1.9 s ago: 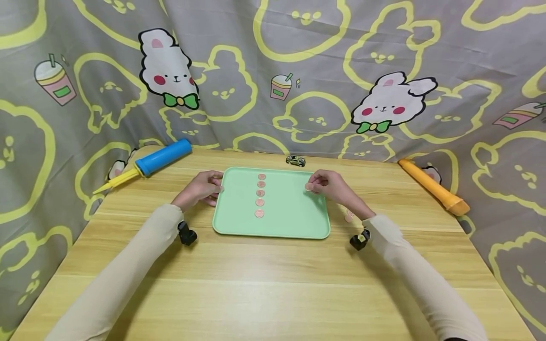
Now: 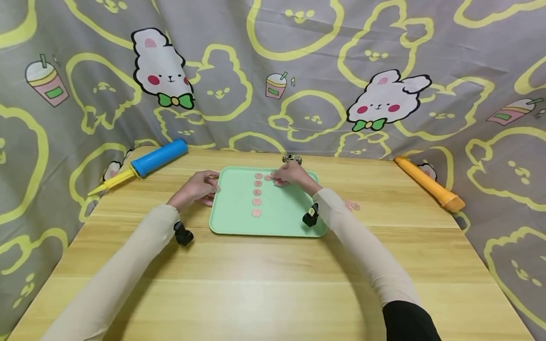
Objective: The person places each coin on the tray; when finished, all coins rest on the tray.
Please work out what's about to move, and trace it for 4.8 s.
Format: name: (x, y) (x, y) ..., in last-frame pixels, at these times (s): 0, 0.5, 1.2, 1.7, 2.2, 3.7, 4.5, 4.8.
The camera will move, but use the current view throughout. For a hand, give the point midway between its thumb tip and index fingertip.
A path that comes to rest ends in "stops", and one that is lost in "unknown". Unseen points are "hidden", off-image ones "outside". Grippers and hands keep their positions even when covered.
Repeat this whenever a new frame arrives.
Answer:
copper coin: (347, 210) (347, 210) (347, 210) (347, 210) (347, 207) (342, 191) (319, 182) (304, 184)
right hand: (273, 178) (303, 166) (332, 179) (345, 196) (346, 203) (343, 191) (320, 180) (304, 183)

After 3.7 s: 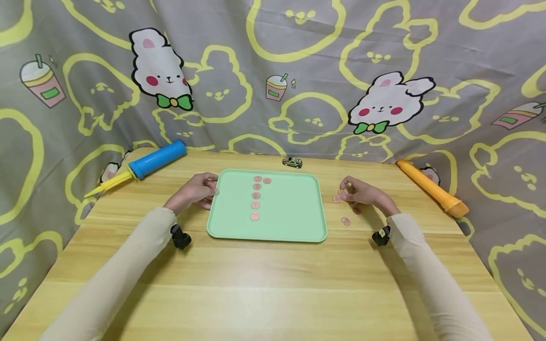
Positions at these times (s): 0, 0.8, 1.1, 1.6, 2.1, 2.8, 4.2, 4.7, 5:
copper coin: (343, 194) (320, 185) (304, 187) (287, 187) (269, 188) stops
right hand: (344, 195) (320, 183) (305, 186) (287, 186) (270, 189) (270, 185) (316, 180) (343, 189) (350, 198)

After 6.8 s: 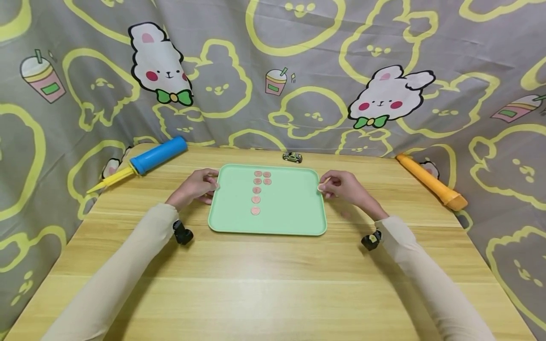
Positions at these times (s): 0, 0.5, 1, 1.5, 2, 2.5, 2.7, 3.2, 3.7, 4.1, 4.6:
copper coin: (322, 188) (297, 187) (276, 187) (269, 189) stops
right hand: (321, 187) (296, 186) (277, 188) (271, 189) (270, 191) (275, 190) (282, 189) (303, 182) (332, 184) (339, 191) (338, 193)

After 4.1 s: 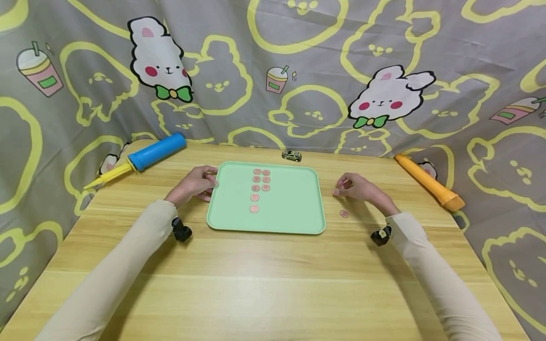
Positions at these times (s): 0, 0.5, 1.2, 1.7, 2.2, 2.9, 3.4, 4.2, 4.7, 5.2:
copper coin: (335, 192) (336, 191) (313, 182) (289, 192) (274, 198) (268, 196) stops
right hand: (338, 190) (337, 192) (311, 182) (288, 192) (274, 198) (270, 199) (270, 199) (269, 197) (275, 198) (302, 183)

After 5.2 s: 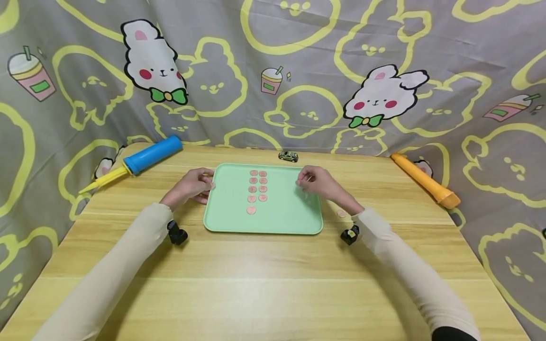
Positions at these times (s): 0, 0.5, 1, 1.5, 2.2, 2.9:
copper coin: (342, 214) (342, 214) (342, 214) (339, 212) (338, 198) (268, 203)
right hand: (298, 184) (332, 200) (338, 209) (340, 212) (338, 200) (270, 206)

